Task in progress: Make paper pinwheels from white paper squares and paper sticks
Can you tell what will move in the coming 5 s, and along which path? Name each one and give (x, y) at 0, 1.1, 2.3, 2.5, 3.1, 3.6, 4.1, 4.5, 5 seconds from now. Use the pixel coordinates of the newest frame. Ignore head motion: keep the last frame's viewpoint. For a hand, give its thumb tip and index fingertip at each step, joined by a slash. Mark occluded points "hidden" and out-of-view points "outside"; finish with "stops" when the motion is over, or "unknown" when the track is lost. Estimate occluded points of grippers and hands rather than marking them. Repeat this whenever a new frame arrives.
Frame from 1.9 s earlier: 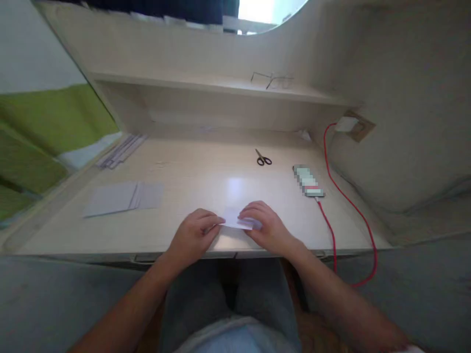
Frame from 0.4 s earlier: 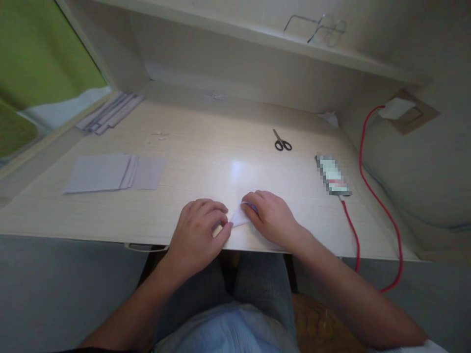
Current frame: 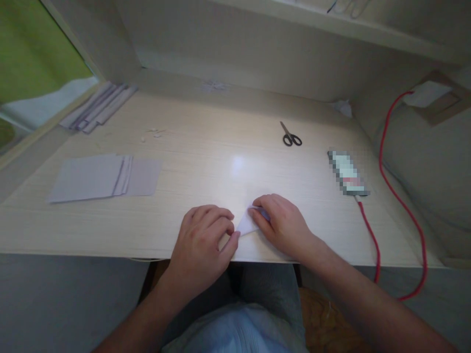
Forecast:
white paper square: (248, 221) (249, 220) (254, 221) (254, 223) (257, 233) (257, 232) (258, 235) (257, 231) (259, 224)
left hand: (236, 232)/(234, 235) (235, 234)/(245, 228) (235, 239)/(250, 234) (236, 244)/(250, 238) (247, 256)/(256, 245) (244, 254)/(253, 246) (247, 257)/(255, 247) (237, 246)/(252, 238) (243, 218)/(247, 206)
right hand: (253, 210)/(254, 211) (255, 207)/(256, 211) (257, 208)/(256, 203) (256, 209)/(256, 206) (257, 265)/(253, 239) (254, 269)/(255, 237) (263, 247)/(270, 218) (259, 236)/(268, 214) (251, 242)/(268, 206)

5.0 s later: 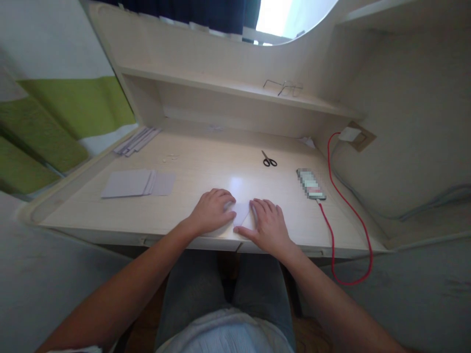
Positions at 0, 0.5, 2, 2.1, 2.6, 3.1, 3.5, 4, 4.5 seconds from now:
white paper square: (243, 215) (240, 211) (243, 215) (244, 215) (240, 210) (236, 210) stops
left hand: (231, 211)/(235, 203) (232, 203)/(234, 200) (238, 234)/(241, 224) (237, 236)/(242, 223) (233, 218)/(231, 223) (230, 216)/(225, 221) stops
right hand: (237, 227)/(250, 202) (250, 207)/(248, 205) (253, 227)/(247, 223) (253, 226)/(250, 224) (245, 207)/(248, 214) (241, 205)/(243, 208) stops

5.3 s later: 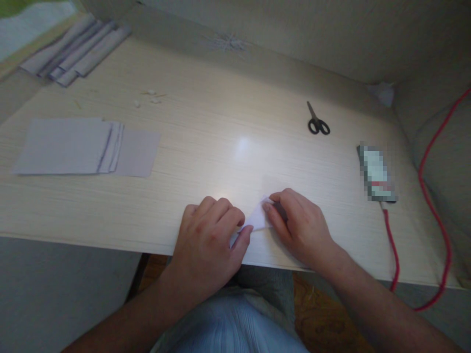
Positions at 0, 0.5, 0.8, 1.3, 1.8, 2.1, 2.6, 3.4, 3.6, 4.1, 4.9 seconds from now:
white paper square: (258, 215) (258, 216) (258, 216) (260, 213) (259, 215) (260, 215) (261, 212) (263, 213) (263, 213) (272, 216) (272, 218)
left hand: (246, 225)/(240, 230) (239, 227)/(240, 229) (239, 232)/(248, 232) (241, 241)/(259, 230) (242, 242)/(256, 235) (241, 242)/(257, 235) (250, 230)/(252, 233) (249, 227)/(263, 223) (249, 228)/(263, 223) stops
right hand: (268, 205)/(268, 207) (268, 206)/(269, 207) (267, 206)/(268, 207) (267, 205)/(268, 205) (267, 205)/(268, 204) (267, 205)/(268, 204) (268, 204)/(270, 195) (269, 201)/(268, 195) (268, 200)/(270, 193) (244, 278)/(256, 228) (255, 270)/(271, 225)

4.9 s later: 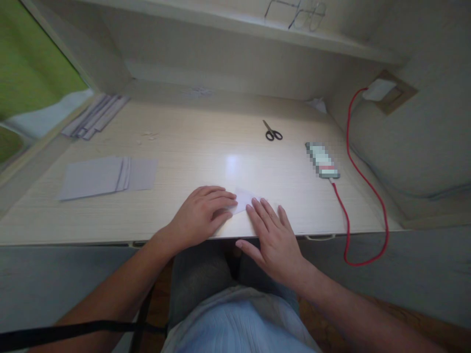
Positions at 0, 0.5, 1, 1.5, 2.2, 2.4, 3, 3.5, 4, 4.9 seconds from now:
white paper square: (244, 201) (245, 201) (242, 203) (243, 207) (249, 200) (250, 178) (242, 152) (240, 154) (243, 154) (240, 158)
left hand: (230, 212)/(239, 205) (229, 214)/(239, 205) (221, 217)/(232, 203) (228, 217)/(232, 206) (232, 203)/(237, 202) (231, 181)/(235, 180) (228, 145)/(236, 134) (234, 145)/(233, 147) (232, 152)/(241, 148) (239, 149)/(236, 152)
right hand: (239, 242)/(246, 208) (240, 241)/(244, 209) (239, 245)/(240, 211) (240, 246)/(233, 217) (264, 212)/(260, 206) (258, 198)/(254, 189) (245, 151)/(244, 153) (241, 153)/(240, 155) (243, 152)/(242, 153) (244, 149)/(243, 152)

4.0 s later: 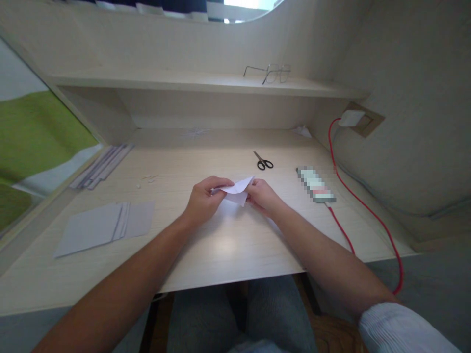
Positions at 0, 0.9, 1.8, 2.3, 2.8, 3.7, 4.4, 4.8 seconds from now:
white paper square: (235, 190) (233, 195) (232, 198) (232, 197) (233, 193) (233, 202) (229, 193) (227, 190)
left hand: (225, 190)/(233, 186) (231, 187)/(229, 189) (232, 189)/(229, 190) (227, 185)/(224, 188) (224, 189)/(223, 182) (228, 196)/(227, 194) stops
right hand: (235, 189)/(235, 189) (235, 187)/(235, 188) (235, 189)/(236, 191) (237, 187)/(237, 189) (241, 180)/(242, 183) (238, 190)/(237, 180) (259, 163)/(263, 162) (263, 173)/(268, 169)

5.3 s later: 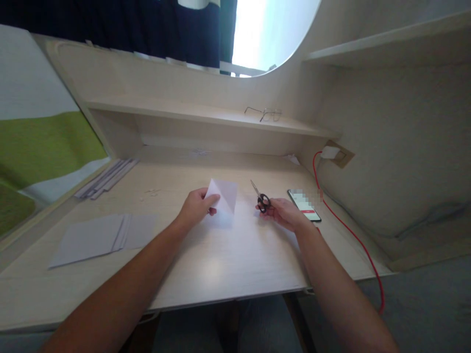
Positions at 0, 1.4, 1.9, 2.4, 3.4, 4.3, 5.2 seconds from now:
white paper square: (221, 199) (215, 186) (216, 185) (215, 185) (220, 190) (222, 190) (225, 194)
black-handled scissors: (260, 197) (242, 221) (240, 228) stops
left hand: (220, 196)/(218, 203) (212, 191)/(205, 202) (215, 190)/(209, 199) (214, 189)/(207, 198) (216, 195)/(208, 209) (216, 197)/(209, 209) (219, 201)/(212, 213)
right hand: (262, 200)/(259, 208) (233, 238)/(234, 232) (229, 246)/(232, 244) (230, 239)/(242, 241) stops

